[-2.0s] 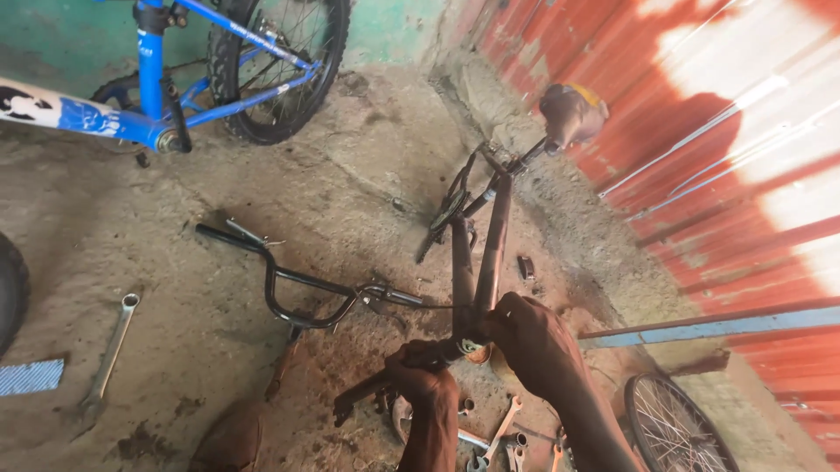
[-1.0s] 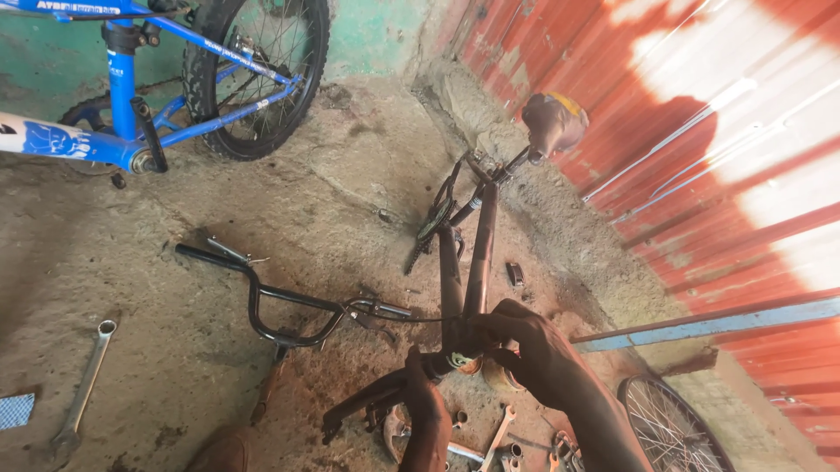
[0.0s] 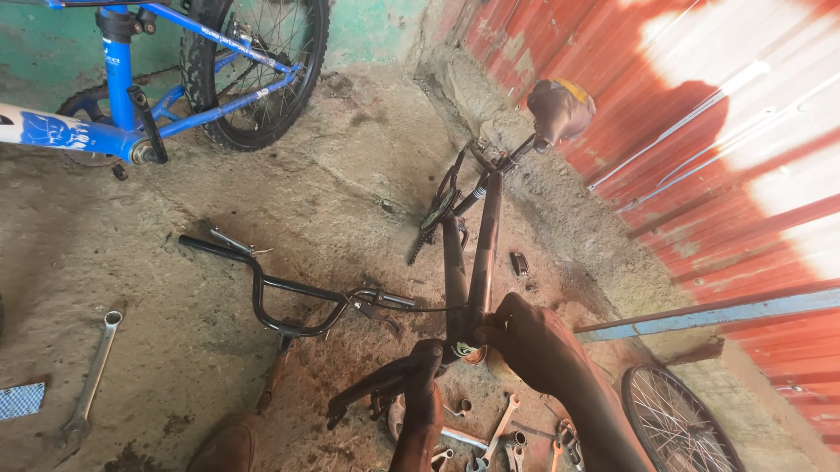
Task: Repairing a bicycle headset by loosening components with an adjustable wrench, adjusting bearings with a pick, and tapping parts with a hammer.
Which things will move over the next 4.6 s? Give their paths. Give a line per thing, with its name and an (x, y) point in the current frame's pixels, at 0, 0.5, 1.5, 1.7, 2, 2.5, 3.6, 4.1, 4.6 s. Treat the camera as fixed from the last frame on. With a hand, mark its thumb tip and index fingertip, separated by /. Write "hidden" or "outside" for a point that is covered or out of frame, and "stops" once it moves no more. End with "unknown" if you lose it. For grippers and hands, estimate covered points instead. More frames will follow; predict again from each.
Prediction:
left hand: (436, 353)/(442, 350) (445, 373)/(420, 374) (462, 341)/(439, 355) (464, 340)/(441, 355) (465, 340)/(440, 357) (471, 343)/(439, 357) (463, 342)/(439, 355) (459, 357)/(441, 358) (457, 364)/(438, 361)
right hand: (482, 337)/(501, 335) (479, 331)/(500, 330) (493, 348)/(477, 315) (475, 324)/(505, 337) (493, 350)/(485, 307) (492, 345)/(486, 306) (478, 322)/(503, 338) (482, 336)/(495, 332) (487, 345)/(484, 332)

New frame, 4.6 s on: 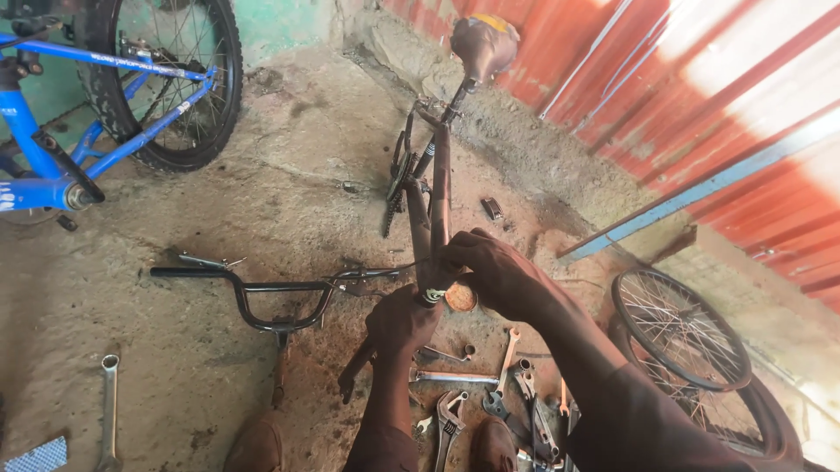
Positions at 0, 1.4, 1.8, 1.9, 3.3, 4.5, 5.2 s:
right hand: (449, 279)/(444, 268) (447, 286)/(434, 274) (450, 281)/(436, 265) (451, 275)/(452, 246) (420, 294)/(418, 290) (419, 304)/(411, 276) (419, 274)/(418, 241)

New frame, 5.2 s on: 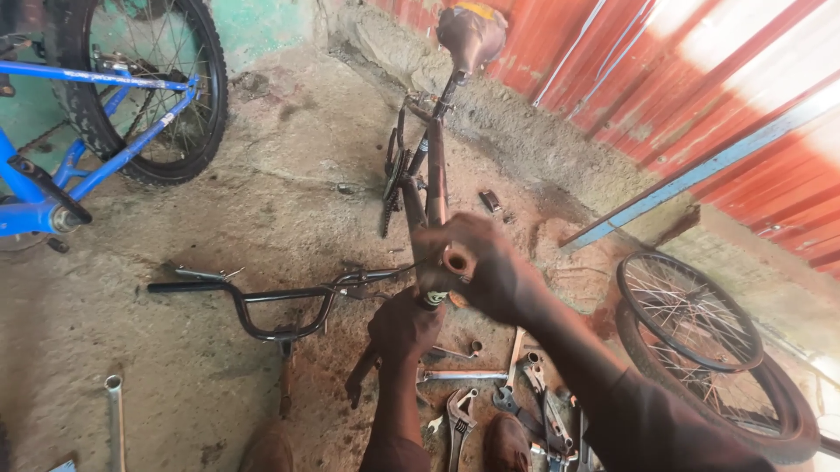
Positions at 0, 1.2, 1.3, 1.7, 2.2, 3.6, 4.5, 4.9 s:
dark metal threaded headset ring: (455, 261) (455, 264) (453, 262) (452, 264) (453, 261) (478, 262) (484, 277) (502, 253)
left hand: (436, 308)/(422, 309) (437, 307)/(421, 309) (435, 308)/(419, 310) (440, 305)/(421, 308) (436, 306)/(419, 309) (441, 304)/(419, 308) (379, 256)/(375, 257) (491, 250)/(472, 231)
right hand: (416, 279)/(414, 244) (429, 282)/(428, 242) (417, 297)/(406, 242) (445, 278)/(429, 268) (435, 277)/(425, 259) (477, 267)/(464, 246) (492, 273)/(483, 275) (519, 237)/(507, 253)

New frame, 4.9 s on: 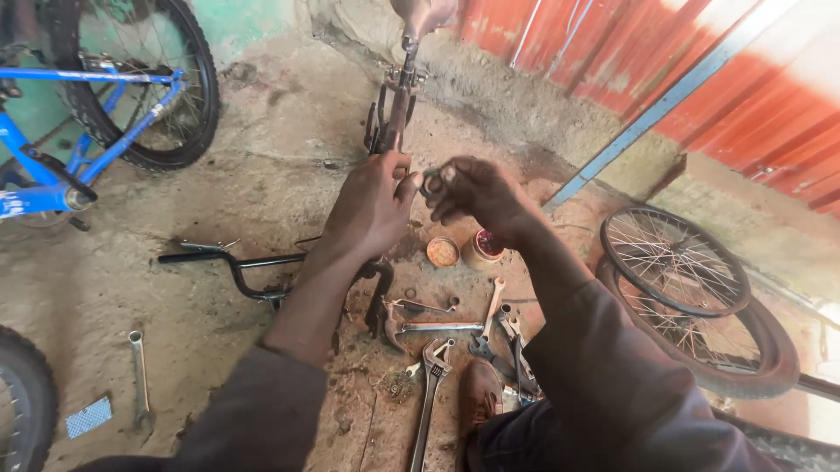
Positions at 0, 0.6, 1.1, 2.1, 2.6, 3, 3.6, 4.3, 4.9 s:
dark metal threaded headset ring: (433, 185) (509, 212) (553, 266) (492, 195) (453, 196) (423, 196) (380, 196) (412, 207) (409, 177)
purple patterned rag: hidden hidden (590, 375) (602, 147) (421, 252) (417, 233) (426, 267) (442, 207) (443, 196)
left hand: (416, 179)/(405, 167) (502, 202)/(504, 215) (561, 261)/(558, 270) (502, 214)/(504, 159) (416, 200)/(420, 194) (347, 156)/(360, 203) (381, 188)/(377, 174) (400, 225)/(413, 207) (415, 206)/(408, 175)
right hand: (446, 170)/(438, 185) (521, 194)/(515, 193) (617, 378)/(614, 384) (667, 83)/(657, 70) (487, 135)/(470, 115) (447, 195)/(452, 217) (419, 229)/(401, 230) (417, 211)/(421, 223) (427, 200)/(423, 183)

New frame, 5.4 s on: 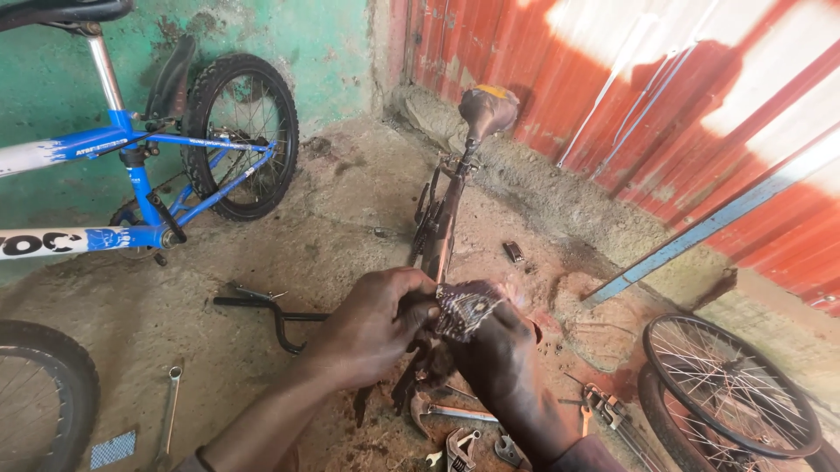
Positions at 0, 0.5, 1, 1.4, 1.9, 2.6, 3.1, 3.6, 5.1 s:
dark metal threaded headset ring: (437, 302) (452, 291) (452, 284) (447, 281) (440, 276) (452, 291) (451, 291) hidden (448, 292)
purple patterned rag: (463, 315) (477, 301) (474, 294) (460, 312) (492, 294) (472, 294) (467, 297) (455, 310) (452, 293)
left hand: (438, 315)/(434, 319) (438, 313)/(456, 288) (447, 305)/(459, 276) (429, 320)/(441, 321) (435, 291)/(450, 256) (445, 313)/(460, 284) (445, 312)/(461, 271) (429, 315)/(446, 299) (445, 306)/(442, 284)
right hand: (444, 316)/(443, 311) (458, 307)/(460, 312) (462, 296)/(479, 311) (456, 325)/(473, 344) (481, 296)/(484, 281) (483, 298)/(484, 318) (466, 309)/(469, 314) (453, 318)/(451, 313) (450, 293)/(454, 295)

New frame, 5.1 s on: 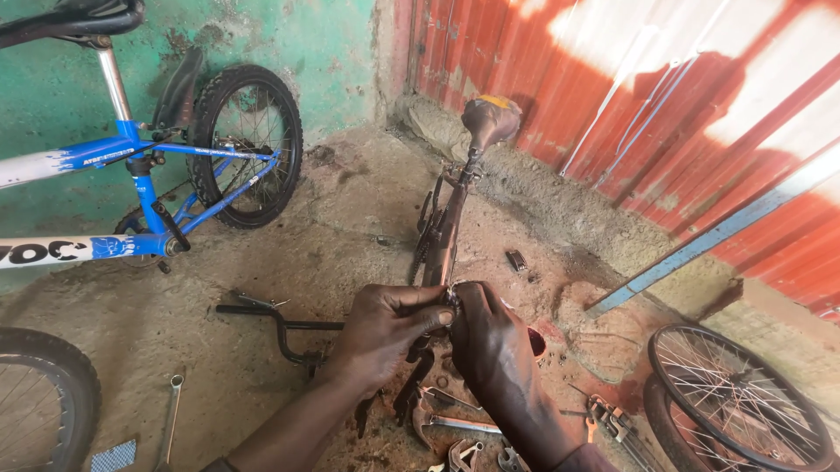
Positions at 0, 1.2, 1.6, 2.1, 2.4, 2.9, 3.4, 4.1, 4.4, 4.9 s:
dark metal threaded headset ring: (449, 300) (447, 311) (441, 316) (445, 307) (435, 292) (438, 289) (445, 287) (435, 309) stops
purple patterned rag: (453, 302) (451, 324) (447, 383) (459, 330) (479, 336) (475, 333) (454, 380) (439, 396) (459, 375) (442, 379)
left hand: (446, 315)/(443, 292) (444, 340)/(453, 291) (437, 326)/(447, 320) (440, 332)/(442, 315) (421, 310)/(424, 284) (426, 297)/(438, 277) (431, 302)/(436, 286) (431, 325)/(438, 290) (441, 341)/(454, 304) (437, 307)/(438, 306)
right hand: (451, 302)/(455, 304) (446, 318)/(440, 326) (446, 318)/(443, 320) (458, 306)/(459, 311) (488, 294)/(485, 297) (483, 294)/(476, 292) (453, 303)/(455, 299) (429, 334)/(423, 332) (462, 317)/(447, 307) (428, 325)/(426, 328)

